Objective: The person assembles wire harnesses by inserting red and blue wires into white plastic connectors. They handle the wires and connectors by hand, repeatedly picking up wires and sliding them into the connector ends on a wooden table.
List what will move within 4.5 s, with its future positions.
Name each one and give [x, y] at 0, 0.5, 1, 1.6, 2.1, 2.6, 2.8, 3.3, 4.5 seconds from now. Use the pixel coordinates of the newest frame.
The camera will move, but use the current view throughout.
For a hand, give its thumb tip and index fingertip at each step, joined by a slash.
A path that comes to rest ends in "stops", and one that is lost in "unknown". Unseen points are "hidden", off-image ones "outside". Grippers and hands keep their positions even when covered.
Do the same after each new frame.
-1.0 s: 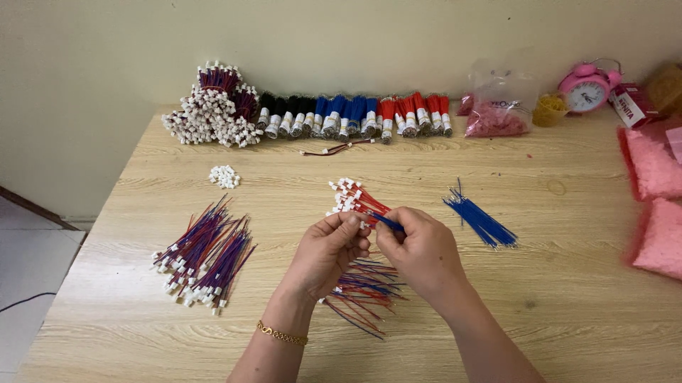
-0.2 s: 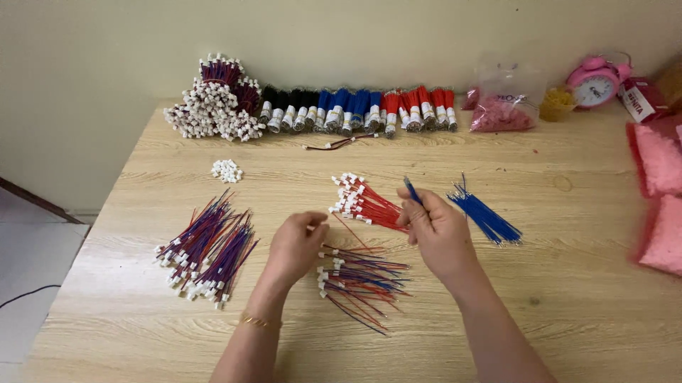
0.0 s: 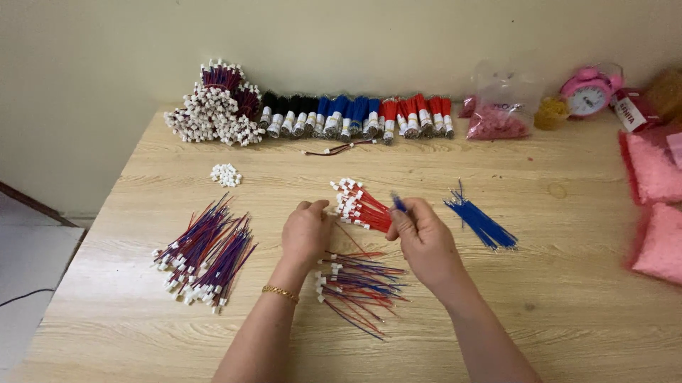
small bunch of blue wires: [400, 204] [382, 220] [381, 223] [392, 214] [395, 221] [390, 221] [391, 226] stops
red wire with white connector: [347, 235] [341, 219] [360, 235] [362, 241] [362, 239] [361, 232] [362, 232] [363, 232] [365, 237]
left hand: [327, 216]/[327, 205] [342, 224]/[343, 209] [365, 225]/[367, 221] [367, 224]/[369, 223] [359, 223]/[366, 218] [359, 223]/[367, 217] [359, 223]/[366, 218] [361, 225]/[368, 220] [358, 228]/[366, 223]
right hand: [397, 210]/[392, 213] [379, 229]/[378, 223] [375, 231]/[373, 229] [382, 220]/[380, 220] [381, 225]/[383, 224] [381, 225]/[384, 224] [381, 228]/[380, 226] [378, 232]/[382, 233] [374, 234]/[373, 234]

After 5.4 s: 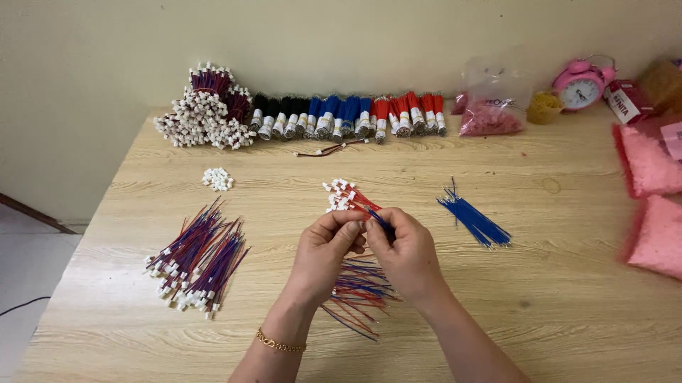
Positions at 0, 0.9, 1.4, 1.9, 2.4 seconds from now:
red wire with white connector: [359, 230] [353, 243] [355, 248] stops
left hand: [356, 223]/[361, 216] [348, 227]/[353, 220] [336, 227]/[333, 217] [356, 226]/[354, 219] [359, 221]/[362, 215]
right hand: [368, 224]/[365, 229] [377, 222]/[370, 231] [392, 221]/[389, 224] [387, 221]/[383, 219] [383, 227]/[379, 224]

